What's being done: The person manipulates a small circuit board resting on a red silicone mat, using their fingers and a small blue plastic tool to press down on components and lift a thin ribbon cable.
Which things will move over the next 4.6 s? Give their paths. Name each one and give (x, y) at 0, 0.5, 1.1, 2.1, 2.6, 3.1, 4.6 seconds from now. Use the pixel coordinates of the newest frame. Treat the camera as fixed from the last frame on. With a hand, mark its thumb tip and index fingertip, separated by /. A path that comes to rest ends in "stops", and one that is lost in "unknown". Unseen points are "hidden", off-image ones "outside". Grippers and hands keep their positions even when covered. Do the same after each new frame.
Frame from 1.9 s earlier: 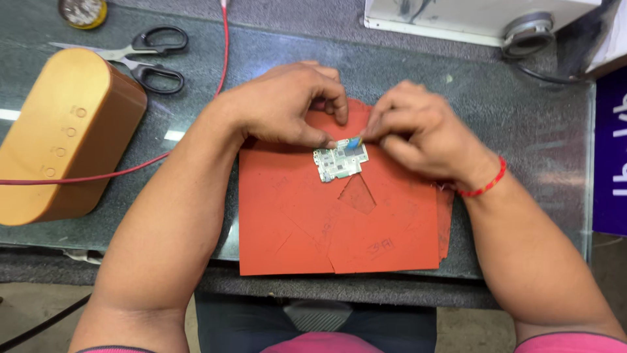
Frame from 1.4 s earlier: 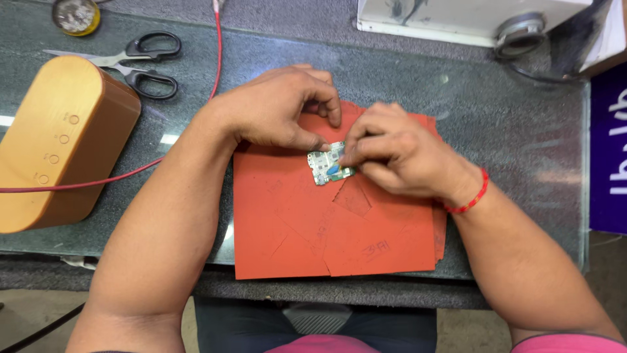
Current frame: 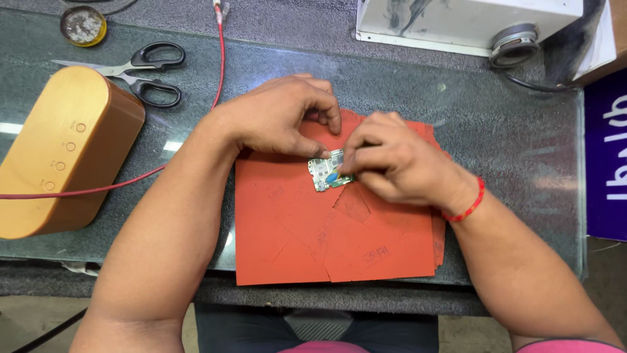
small blue-headed brush tool: (333, 176) (317, 175) (333, 174) (336, 181) (333, 173) (332, 157) (345, 151)
right hand: (370, 165)/(358, 167) (348, 170)/(336, 173) (364, 164)/(354, 166) (370, 170)/(360, 172) (365, 165)/(352, 167) (363, 156)/(348, 160) (369, 155)/(355, 158)

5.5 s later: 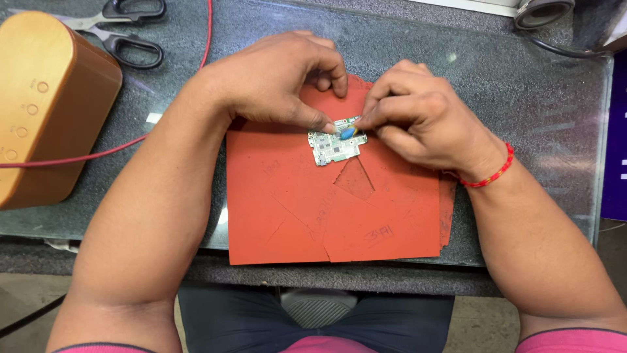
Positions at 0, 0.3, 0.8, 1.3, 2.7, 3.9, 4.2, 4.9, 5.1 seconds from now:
small blue-headed brush tool: (349, 132) (350, 127) (361, 118) (355, 138) (347, 133) (339, 135) (326, 129) (343, 143) (341, 157)
left hand: (319, 131)/(332, 94) (322, 129)/(330, 92) (325, 126)/(334, 88) (328, 126)/(339, 88) (326, 119)/(335, 88) (323, 122)/(335, 94) (318, 121)/(333, 93) stops
right hand: (378, 133)/(363, 135) (375, 129)/(365, 134) (383, 121)/(369, 125) (381, 137)/(370, 141) (379, 131)/(364, 133) (369, 134)/(355, 136) (351, 137)/(339, 136) (378, 133)/(366, 136) (378, 141)/(367, 145)

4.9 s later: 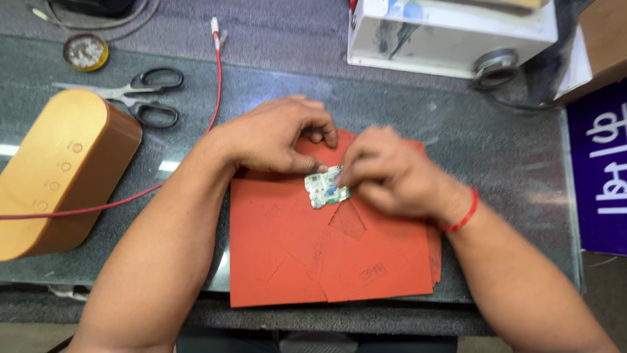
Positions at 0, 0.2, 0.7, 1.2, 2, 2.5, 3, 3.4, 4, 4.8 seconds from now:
small blue-headed brush tool: (333, 189) (332, 202) (334, 190) (328, 173) (333, 182) (320, 174) (338, 178) (331, 204) (353, 186) (337, 179)
right hand: (364, 180)/(353, 183) (364, 187)/(355, 191) (369, 178)/(356, 183) (357, 176)/(340, 181) (367, 180)/(352, 183) (345, 179)/(331, 184) (367, 180)/(353, 183) (364, 191)/(352, 195) (373, 186)/(361, 189) (362, 178)/(346, 180)

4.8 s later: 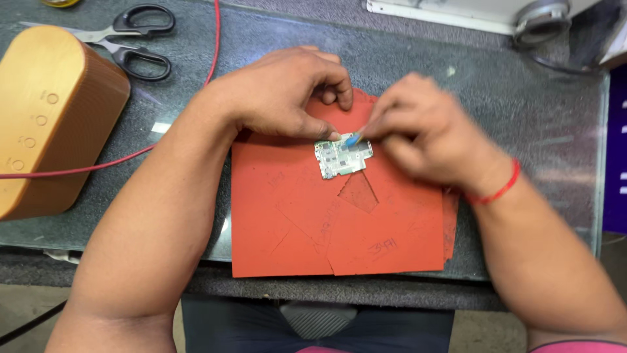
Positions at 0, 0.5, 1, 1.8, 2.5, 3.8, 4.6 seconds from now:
small blue-headed brush tool: (353, 140) (338, 135) (359, 135) (355, 138) (323, 169) (355, 165) (353, 154)
left hand: (324, 139)/(338, 107) (332, 128)/(337, 105) (329, 136)/(339, 106) (325, 140)/(339, 108) (330, 132)/(340, 105) (329, 147)/(338, 105) (330, 146)/(340, 105)
right hand: (381, 140)/(363, 142) (370, 144)/(356, 144) (381, 138)/(370, 141) (380, 141)/(365, 143) (372, 162)/(356, 170) (394, 152)/(382, 156) (392, 146)/(380, 149)

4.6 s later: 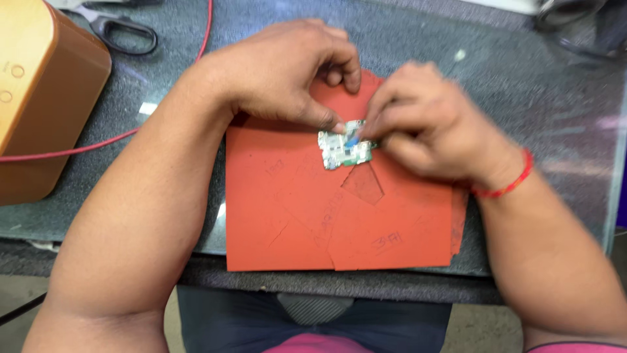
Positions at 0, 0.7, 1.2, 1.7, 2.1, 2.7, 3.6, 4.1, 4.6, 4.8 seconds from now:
small blue-headed brush tool: (353, 141) (336, 143) (323, 146) (345, 118) (320, 145) (315, 147) (357, 121) (360, 115) (325, 118) (329, 144)
left hand: (329, 131)/(340, 87) (323, 125)/(340, 91) (322, 120)/(335, 88) (322, 122)/(331, 82) (316, 119)/(327, 77) (308, 117)/(322, 79) (311, 118)/(332, 82) (312, 121)/(333, 83) (310, 115)/(329, 82) (310, 113)/(329, 81)
right hand: (394, 133)/(382, 137) (379, 142)/(359, 146) (365, 147)/(350, 154) (364, 123)/(354, 124) (353, 136)/(344, 138) (358, 136)/(342, 139) (382, 128)/(365, 130) (382, 129)/(365, 132) (347, 133)/(334, 136) (364, 135)/(350, 137)

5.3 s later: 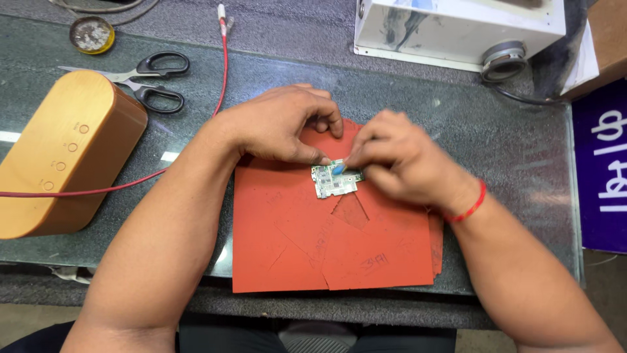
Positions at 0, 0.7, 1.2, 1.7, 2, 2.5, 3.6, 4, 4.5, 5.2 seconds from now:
small blue-headed brush tool: (340, 169) (356, 162) (370, 164) (353, 156) (334, 160) (332, 164) (324, 194) (340, 181) (321, 187) (359, 164)
right hand: (361, 169)/(350, 172) (378, 169)/(366, 174) (393, 164)/(382, 168) (369, 165)/(355, 167) (360, 170)/(341, 173) (365, 175)/(347, 180) (359, 182)/(345, 186) (368, 180)/(357, 181) (357, 173)/(344, 178) (376, 171)/(364, 172)

